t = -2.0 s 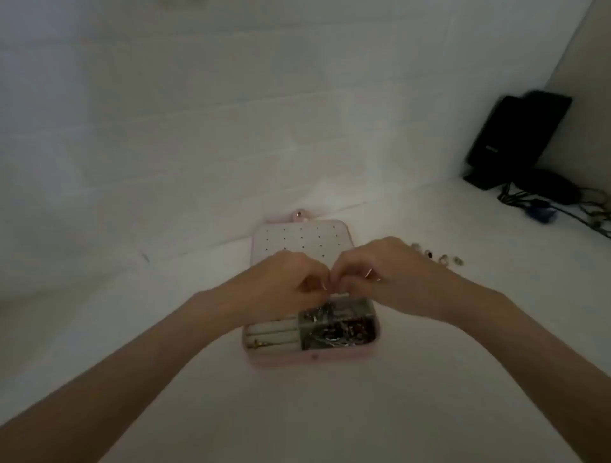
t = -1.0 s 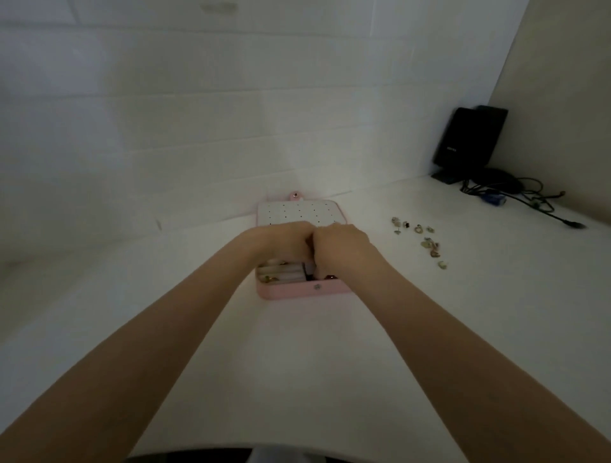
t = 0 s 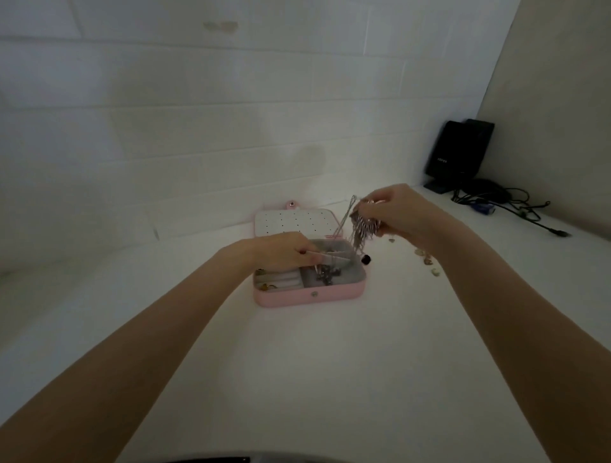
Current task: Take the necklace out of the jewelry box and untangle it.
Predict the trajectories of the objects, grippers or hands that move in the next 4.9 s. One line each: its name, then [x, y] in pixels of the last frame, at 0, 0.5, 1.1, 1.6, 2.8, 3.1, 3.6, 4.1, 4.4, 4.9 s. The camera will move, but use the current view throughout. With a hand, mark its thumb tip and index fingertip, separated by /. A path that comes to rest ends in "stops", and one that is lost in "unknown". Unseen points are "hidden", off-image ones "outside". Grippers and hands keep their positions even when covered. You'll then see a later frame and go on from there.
tangled bunch of silver chains: [362, 229] [375, 140] [477, 48] [411, 316] stops
thin pendant necklace: [326, 274] [326, 274] [326, 274] [326, 274] [416, 164] [394, 172] [392, 202] [415, 264] [405, 251] [389, 257]
left hand: [326, 255]/[312, 271] [318, 255]/[331, 262] [315, 251]/[323, 255] [318, 256]/[324, 260] [314, 259]/[321, 260] [309, 259]/[318, 262] [360, 245]/[362, 233] [414, 266]/[418, 257] [410, 230]/[423, 241] [397, 249]/[408, 240]
right hand: [358, 214]/[353, 215] [375, 116]/[371, 118] [481, 0]/[494, 5] [408, 303]/[415, 300] [422, 98]/[423, 99] [419, 111]/[422, 110] [409, 161]/[408, 161] [415, 255]/[407, 256] [432, 235]/[421, 234] [399, 251]/[403, 245]

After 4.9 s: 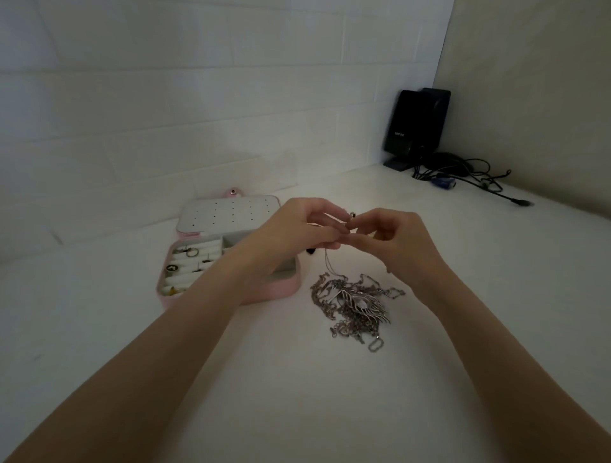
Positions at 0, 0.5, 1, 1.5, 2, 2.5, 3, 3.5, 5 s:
thin pendant necklace: [334, 243] [348, 231] [348, 232] [349, 245] [351, 251] [351, 256] [351, 257] [350, 254] [349, 247]
left hand: [339, 233]/[350, 221] [341, 225]/[351, 223] [349, 224]/[349, 229] [348, 232]/[349, 238] [349, 240]/[353, 240] [363, 241]/[360, 236] [359, 240]/[356, 234] [362, 236]/[353, 218] [357, 236]/[350, 221]
right hand: [339, 234]/[344, 227] [351, 226]/[353, 226] [350, 225]/[351, 226] [348, 229]/[352, 212] [351, 236]/[359, 217] [349, 234]/[353, 219] [347, 233]/[357, 220] [350, 229]/[360, 217] [350, 229]/[361, 203]

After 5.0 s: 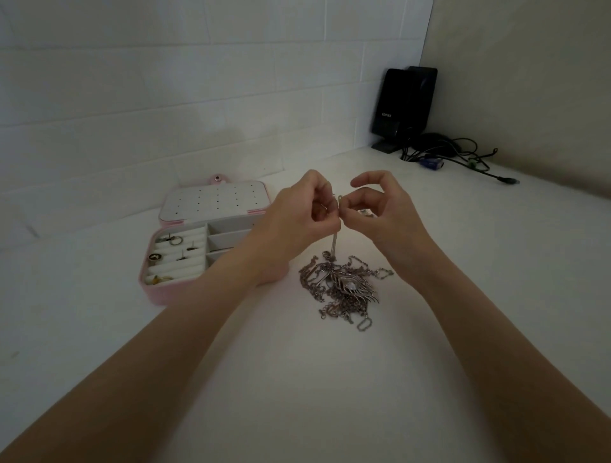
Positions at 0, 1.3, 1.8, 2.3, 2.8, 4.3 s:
left hand: [343, 217]/[335, 202] [336, 204]/[325, 194] [337, 209]/[331, 211] [338, 218]/[334, 203] [338, 200]/[323, 186] [338, 209]/[335, 205]
right hand: [337, 210]/[347, 184] [332, 203]/[345, 176] [330, 208]/[348, 183] [330, 214]/[344, 197] [332, 202]/[350, 187] [335, 203]/[347, 180]

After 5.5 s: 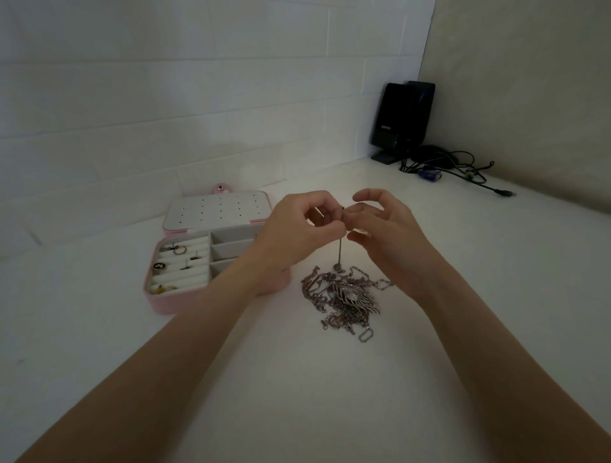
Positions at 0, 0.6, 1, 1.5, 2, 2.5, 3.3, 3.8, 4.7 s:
thin pendant necklace: [341, 243] [333, 242] [335, 245] [335, 244] [336, 248] [333, 244] [338, 246] [336, 243] [337, 219]
left hand: [343, 227]/[344, 226] [332, 217]/[334, 218] [332, 225]/[337, 231] [336, 212]/[337, 218] [339, 223]/[328, 200] [338, 212]/[329, 201] [341, 223]/[344, 231] [338, 219]/[339, 225] [309, 196]/[307, 193]
right hand: [342, 218]/[349, 196] [338, 212]/[349, 184] [335, 226]/[348, 199] [335, 217]/[348, 199] [336, 221]/[350, 204] [334, 219]/[348, 202] [335, 220]/[359, 201] [335, 217]/[347, 205] [360, 208]/[371, 200]

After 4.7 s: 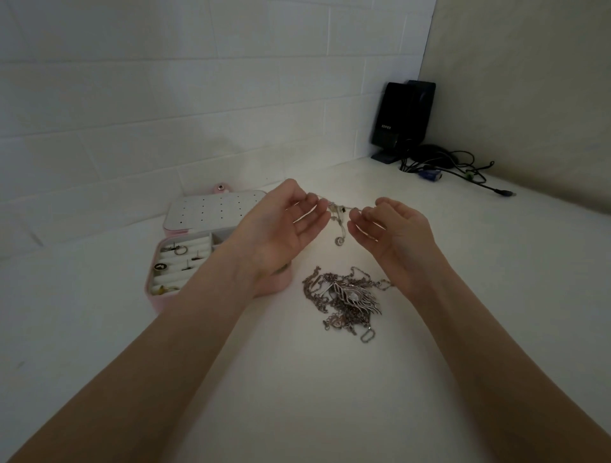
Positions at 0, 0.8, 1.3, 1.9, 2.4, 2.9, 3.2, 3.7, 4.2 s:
thin pendant necklace: [339, 220] [328, 218] [331, 212] [320, 200] [311, 185] [275, 155] [249, 133] [243, 137] [224, 136]
left hand: [311, 196]/[309, 194] [291, 182]/[294, 173] [307, 191]/[316, 161] [308, 140]/[327, 128] [284, 146]/[296, 162] [291, 64]/[305, 85] outside/[279, 24] [218, 22]/[229, 51] outside/[200, 13]
right hand: [361, 208]/[373, 201] [381, 208]/[385, 198] [330, 222]/[322, 227] [324, 225]/[318, 213] [362, 109]/[334, 141] [287, 111]/[273, 119] [236, 50]/[230, 54] outside/[237, 10] [195, 1]/[198, 32]

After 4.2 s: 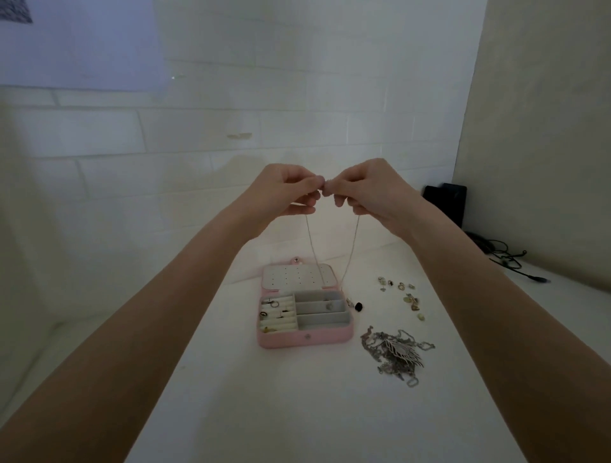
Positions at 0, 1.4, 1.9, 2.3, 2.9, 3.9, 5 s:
thin pendant necklace: [329, 242] [335, 224] [334, 214] [297, 239] [283, 221] [266, 230] [270, 227]
left hand: [321, 180]/[325, 188] [302, 228]/[302, 229] [276, 257]/[279, 258] [267, 275]/[261, 270] [267, 251]/[272, 249] [270, 249]/[274, 249] [273, 264]/[273, 246]
right hand: [325, 185]/[324, 196] [329, 172]/[324, 180] [323, 146]/[316, 155] [284, 179]/[279, 189] [271, 155]/[264, 165] [262, 179]/[255, 189] [260, 164]/[253, 175]

